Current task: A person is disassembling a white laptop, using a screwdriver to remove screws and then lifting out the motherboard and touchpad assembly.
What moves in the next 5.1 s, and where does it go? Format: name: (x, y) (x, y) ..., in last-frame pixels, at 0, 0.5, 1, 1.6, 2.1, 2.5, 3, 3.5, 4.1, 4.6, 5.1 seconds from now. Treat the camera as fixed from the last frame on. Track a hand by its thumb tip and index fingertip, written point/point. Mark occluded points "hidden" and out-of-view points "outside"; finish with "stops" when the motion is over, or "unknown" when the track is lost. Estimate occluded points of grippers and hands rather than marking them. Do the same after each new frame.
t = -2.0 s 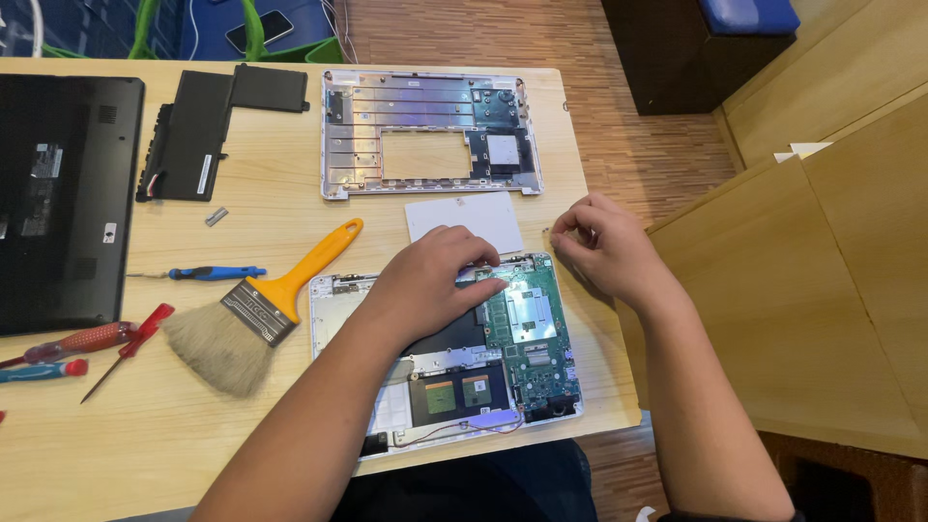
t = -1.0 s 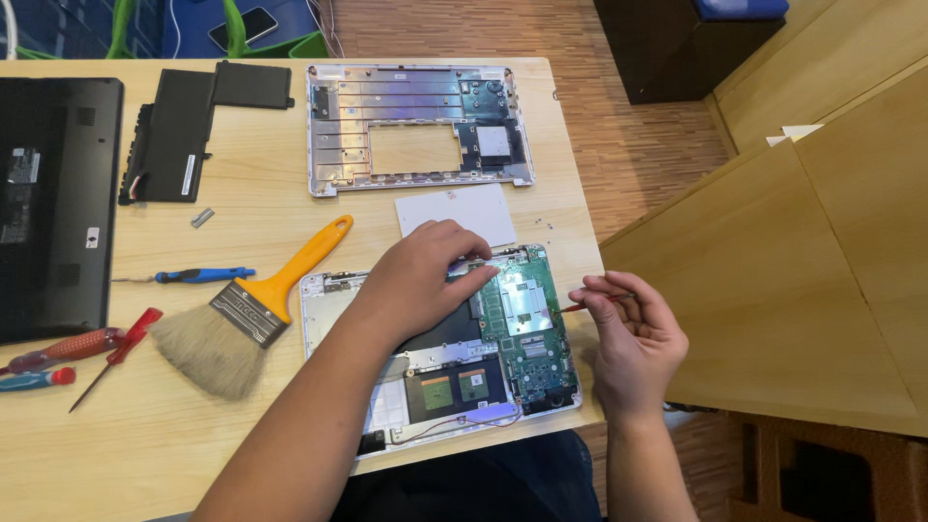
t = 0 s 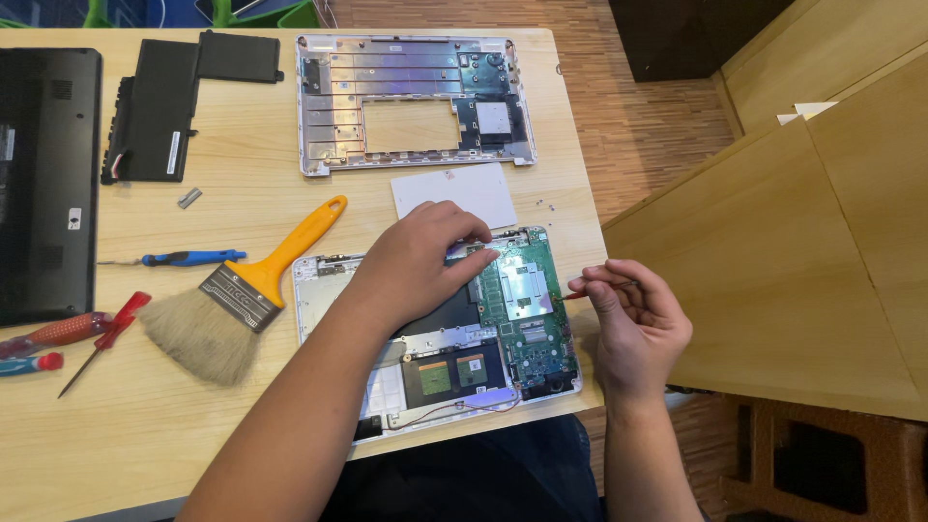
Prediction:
small red precision screwdriver: (583, 293) (585, 293) (585, 293) (583, 291) (585, 286) (591, 288) (623, 284) (625, 289) (649, 317) hidden hidden
left hand: (489, 252)/(488, 240) (488, 254)/(489, 242) (489, 254)/(488, 242) (489, 253)/(490, 241) (490, 253)/(490, 241) (491, 259)/(493, 244) (558, 308)/(551, 299) (544, 316)/(550, 308) (546, 298)/(552, 299) (541, 308)/(545, 313) (546, 345)/(542, 312)
right hand: (589, 284)/(612, 264) (591, 283)/(615, 264) (574, 291)/(605, 254) (575, 285)/(598, 267) (593, 283)/(614, 258) (604, 281)/(624, 257) (653, 279)/(670, 265) (660, 282)/(669, 266) (671, 298)/(686, 271) (552, 318)/(565, 305) (561, 306)/(565, 297)

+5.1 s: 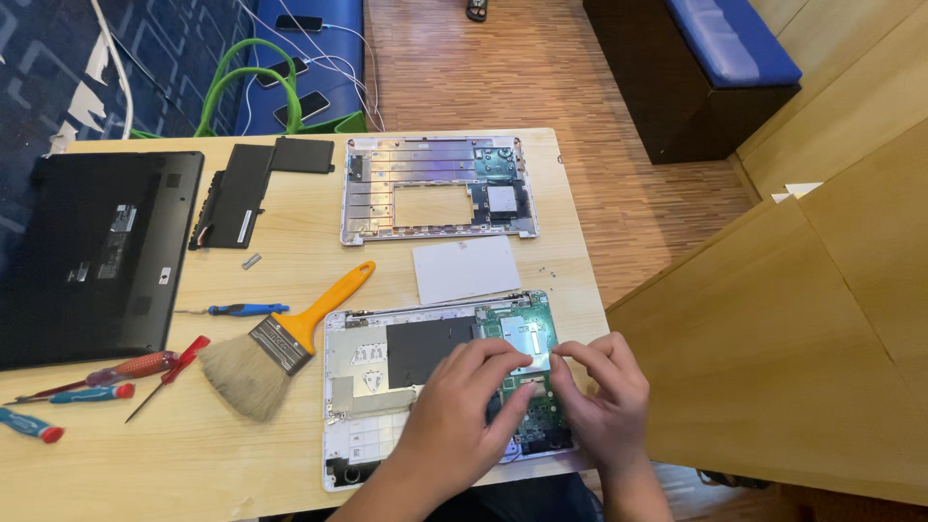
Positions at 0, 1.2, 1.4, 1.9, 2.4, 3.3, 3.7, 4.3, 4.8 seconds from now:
left hand: (531, 389)/(531, 361) (487, 393)/(468, 332) (487, 406)/(475, 339) (487, 408)/(486, 322) (483, 407)/(475, 324) (504, 433)/(501, 345) (509, 431)/(494, 346) (502, 348)/(500, 321) (465, 352)/(447, 326)
right hand: (552, 359)/(555, 351) (536, 413)/(556, 346) (516, 439)/(564, 363) (524, 411)/(532, 385) (587, 386)/(590, 365) (519, 406)/(531, 383) (558, 425)/(579, 386) (516, 437)/(568, 388) (565, 438)/(558, 409)

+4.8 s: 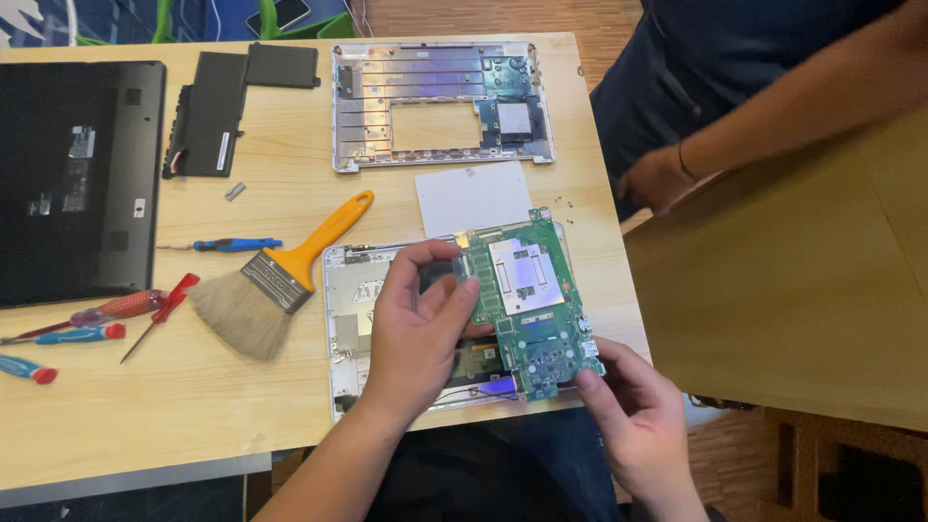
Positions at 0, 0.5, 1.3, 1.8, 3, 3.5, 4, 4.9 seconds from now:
small red precision screwdriver: hidden hidden hidden hidden hidden hidden (597, 352) (566, 369)
green laptop motherboard: (531, 302) (504, 125) (483, 144) stops
left hand: (476, 288)/(456, 259) (351, 372)/(329, 334) (412, 406)/(377, 393) (413, 420)/(375, 392) (418, 426)/(392, 354) (458, 244)/(455, 221) (455, 244)/(458, 232) (455, 241)/(458, 230)
right hand: (582, 375)/(573, 346) (544, 166)/(539, 183) (573, 264)/(571, 259) (574, 288)/(575, 277) (610, 316)/(600, 270) (616, 284)/(612, 255) (613, 353)/(628, 337) (573, 376)/(569, 355)

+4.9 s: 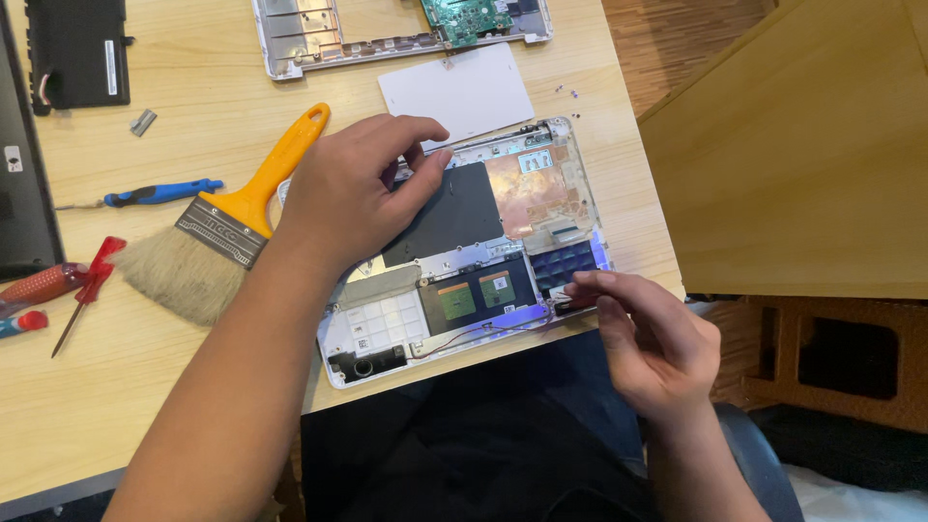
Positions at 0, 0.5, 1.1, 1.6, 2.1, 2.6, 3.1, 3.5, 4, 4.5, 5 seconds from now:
small red precision screwdriver: (592, 296) (578, 300) (569, 293) (529, 246) (512, 251) (528, 246) (540, 249) (544, 249) (554, 247) (568, 250) hidden
left hand: (441, 157)/(443, 142) (442, 156)/(442, 150) (439, 156)/(441, 155) (437, 160)/(439, 154) (437, 162)/(438, 153) (437, 161)/(436, 156) (462, 197)/(462, 172) (500, 285)/(514, 248) (510, 270)/(517, 249) (515, 249)/(498, 251) (524, 243)/(526, 249)
right hand: (600, 303)/(594, 280) (583, 307)/(600, 296) (591, 301)/(626, 280) (540, 253)/(555, 241) (535, 239)/(522, 251) (526, 246)/(538, 231) (537, 249)/(551, 228) (528, 251)/(554, 228) (587, 241)/(604, 225) (610, 233)/(635, 217) (542, 244)/(540, 234)

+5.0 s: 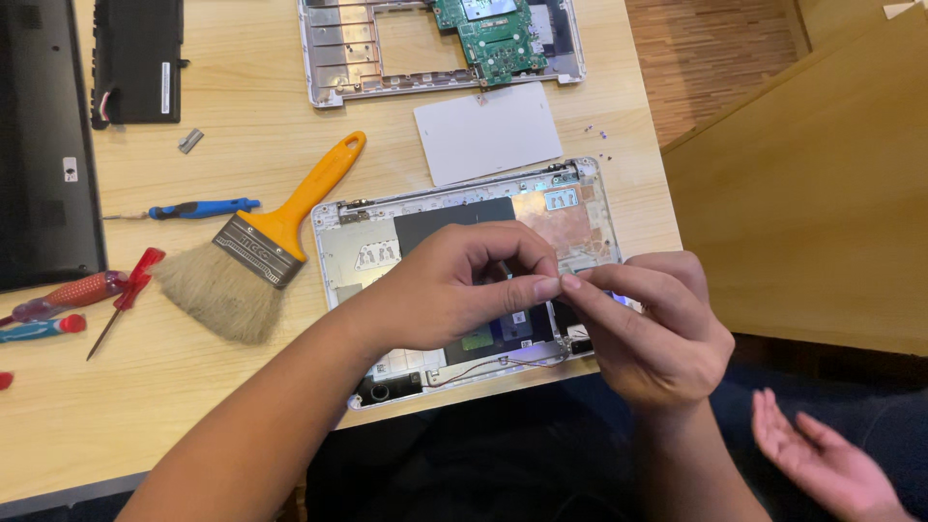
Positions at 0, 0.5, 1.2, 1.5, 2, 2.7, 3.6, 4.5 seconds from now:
small red precision screwdriver: hidden hidden hidden hidden (539, 255) (487, 292) (486, 281) (504, 293)
tiny screw: (561, 283) (540, 250) (565, 168) (574, 138) (587, 94) stops
left hand: (551, 287)/(551, 291) (532, 254)/(532, 254) (511, 210)/(502, 217) (479, 184)/(473, 190) (470, 180)/(466, 180) (474, 182)/(469, 180) (462, 182)/(464, 181) (473, 318)/(492, 296)
right hand: (568, 288)/(568, 280) (536, 261)/(543, 249) (609, 129)/(606, 133) (606, 99)/(605, 105) (548, 259)/(575, 182) (495, 296)/(494, 288) (505, 295)/(480, 267) (502, 307)/(512, 275)

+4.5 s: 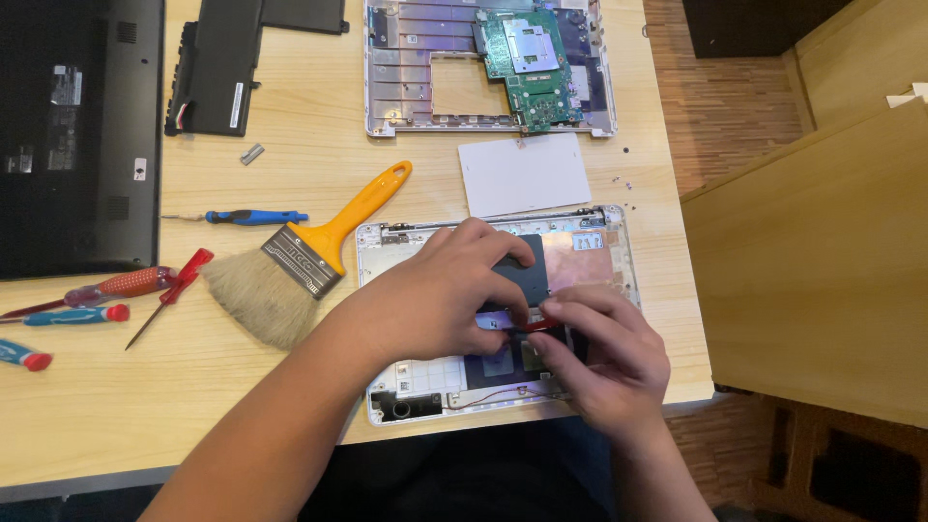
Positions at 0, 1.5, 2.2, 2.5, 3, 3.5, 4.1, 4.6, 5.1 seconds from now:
small red precision screwdriver: (539, 325) hidden hidden hidden (517, 335) (486, 335) (481, 335) (472, 332) (479, 337)
tiny screw: hidden (571, 328) (602, 241) (615, 206) (631, 160) stops
left hand: (503, 346)/(522, 327) (566, 323)/(566, 331) (573, 299)/(562, 266) (542, 247)/(525, 225) (510, 208)/(496, 176) (504, 202)/(493, 177) (506, 204)/(494, 181) (42, 494)/outside (168, 467)/(115, 500)
right hand: (536, 337)/(549, 308) (572, 331)/(584, 321) (638, 245)/(641, 244) (645, 160)/(639, 156) (526, 334)/(548, 297) (500, 334)/(501, 312) (495, 338)/(492, 317) (485, 334)/(477, 315) (491, 337)/(484, 321)

